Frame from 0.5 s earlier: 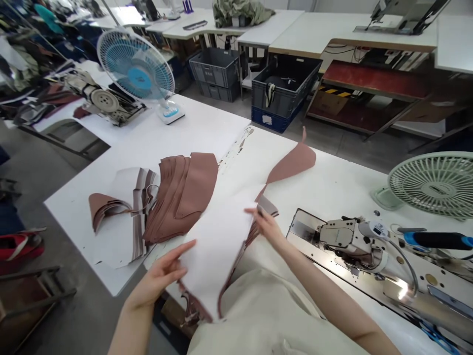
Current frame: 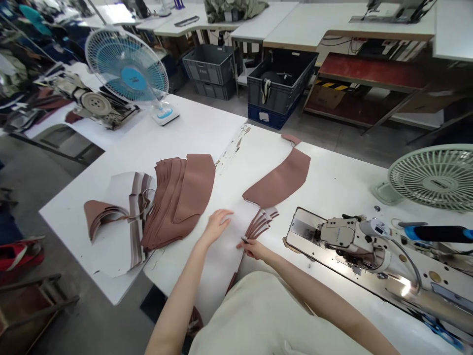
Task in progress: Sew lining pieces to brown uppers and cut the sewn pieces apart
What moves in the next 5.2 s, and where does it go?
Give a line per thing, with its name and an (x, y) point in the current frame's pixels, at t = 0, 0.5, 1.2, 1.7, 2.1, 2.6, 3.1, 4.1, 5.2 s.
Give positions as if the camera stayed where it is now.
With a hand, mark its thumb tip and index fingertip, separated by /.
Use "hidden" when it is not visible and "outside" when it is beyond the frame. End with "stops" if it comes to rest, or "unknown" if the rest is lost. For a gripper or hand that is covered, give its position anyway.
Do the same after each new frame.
small thread snips: (245, 241) (253, 227) (262, 210) (260, 207) (262, 212) (293, 185) (288, 171) (247, 233) (264, 218)
brown upper with white lining: (222, 256) (219, 234) (219, 234) (219, 234) (219, 234) (219, 234) (219, 234) hidden hidden
brown upper with white lining: (280, 180) (280, 180) (280, 180) (280, 180) (280, 180) (285, 173) (231, 211) (215, 252) (211, 242)
brown upper with white lining: (290, 139) (290, 139) (290, 139) (290, 139) (290, 139) (290, 139) (284, 152) (272, 183) (272, 183)
left hand: (229, 220)/(234, 213) (253, 200)/(254, 186) (251, 199)/(256, 188) (251, 198)/(256, 187) (250, 199)/(257, 188) (261, 190)/(273, 190) (208, 278)/(206, 289) (202, 322)/(213, 311) (257, 201)/(254, 205)

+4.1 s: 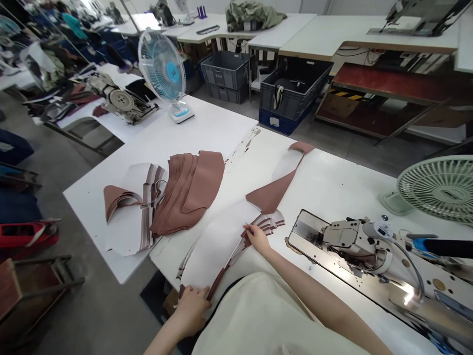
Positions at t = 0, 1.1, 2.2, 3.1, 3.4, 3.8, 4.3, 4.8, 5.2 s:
small thread snips: (250, 229) (268, 216) hidden (260, 232) (266, 215) stops
brown upper with white lining: (218, 244) (216, 233) (216, 233) hidden hidden hidden hidden hidden hidden
brown upper with white lining: (276, 185) (276, 185) (281, 182) (215, 232) stops
brown upper with white lining: (302, 148) (302, 148) (309, 148) (284, 186) (284, 186) (287, 185) (283, 184) stops
left hand: (202, 305)/(213, 298) (262, 198)/(259, 202) (279, 203)/(282, 214) (257, 215)/(260, 211) (255, 213)/(258, 210) (270, 197)/(271, 185) (265, 199)/(267, 199) (261, 193)/(266, 196) (259, 191)/(264, 193)
right hand: (249, 231)/(244, 226) (266, 216)/(266, 224) unknown

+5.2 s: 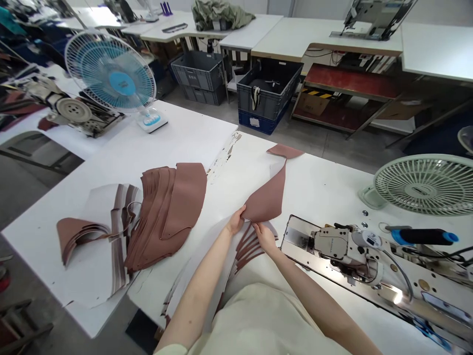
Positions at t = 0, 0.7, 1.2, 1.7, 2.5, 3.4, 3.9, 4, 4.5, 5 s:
small thread snips: (256, 226) (274, 230) (259, 194) (242, 241) (246, 228) (248, 230) (250, 229) (253, 232) (248, 229) (249, 226)
brown upper with white lining: (268, 194) (263, 203) (210, 255) (206, 291) (200, 271) stops
brown upper with white lining: (285, 152) (285, 152) (283, 170) (264, 195) (264, 195) (264, 195) (264, 195) (264, 195) (264, 195) (265, 191)
brown upper with white lining: hidden hidden (300, 150) (279, 153) stops
left hand: (246, 205)/(252, 205) (239, 216)/(244, 210) (180, 313)/(190, 326) (217, 260)/(224, 250) (237, 221)/(242, 211) (237, 222)/(243, 212) (236, 222)/(242, 211) stops
right hand: (256, 224)/(253, 229) (269, 226)/(273, 238) (254, 197)/(249, 196) (241, 241)/(237, 239) (246, 229)/(249, 233) (248, 231)/(251, 233) (250, 232)/(252, 233) (253, 234)/(255, 235) (248, 231)/(250, 233) (249, 229)/(251, 233)

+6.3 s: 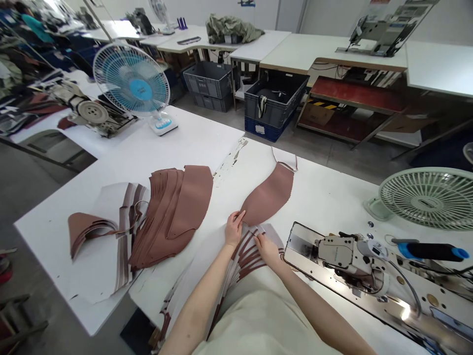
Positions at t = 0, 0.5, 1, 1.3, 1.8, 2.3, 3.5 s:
small thread snips: (256, 238) (276, 188) (299, 176) (273, 230) (238, 262) (266, 248) (297, 249)
brown upper with white lining: (270, 195) (275, 210) (269, 201) (224, 245) (211, 289) (207, 267) (207, 267)
brown upper with white lining: (285, 159) (285, 159) (294, 164) (292, 180) (273, 201) (273, 201) (279, 198)
left hand: (239, 221)/(244, 211) (260, 243)/(264, 245) (246, 223)/(245, 206) (165, 314)/(184, 308) (228, 254)/(236, 248) (250, 237)/(260, 229) (272, 218)/(273, 212)
right hand: (256, 238)/(257, 243) (276, 189)/(272, 189) (291, 178)/(288, 173) (262, 235)/(256, 222) (236, 267)/(230, 261) (264, 240)/(264, 250) (292, 247)/(292, 257)

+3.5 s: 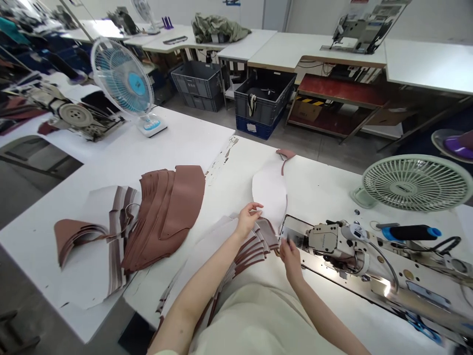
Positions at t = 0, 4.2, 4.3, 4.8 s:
small thread snips: (287, 240) (254, 241) (249, 240) (250, 238)
brown upper with white lining: (269, 192) (198, 270) stops
left hand: (262, 211)/(263, 206) (245, 236)/(251, 225) stops
right hand: (282, 238)/(283, 247) (251, 238)/(249, 247) stops

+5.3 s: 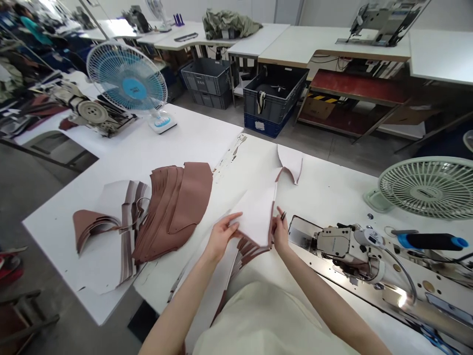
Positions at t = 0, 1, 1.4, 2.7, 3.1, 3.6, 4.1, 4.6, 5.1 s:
small thread snips: (256, 239) (257, 244) (258, 233) (274, 211) (230, 261) (233, 263) (260, 225) (260, 225) hidden
brown upper with white lining: (255, 210) (208, 264) (208, 264) (208, 264) hidden hidden hidden hidden hidden
brown upper with white lining: (290, 163) (263, 188) (263, 188) (242, 230) (202, 286) (208, 265) stops
brown upper with white lining: hidden (278, 150) (278, 150) (281, 160) (270, 183) (274, 189) stops
left hand: (240, 222)/(241, 214) (250, 224)/(253, 216) (248, 229)/(255, 217) (219, 259)/(224, 244) (163, 333)/(181, 305) (238, 221)/(245, 215) (245, 216)/(244, 200) (242, 213)/(247, 201) (242, 213)/(247, 201)

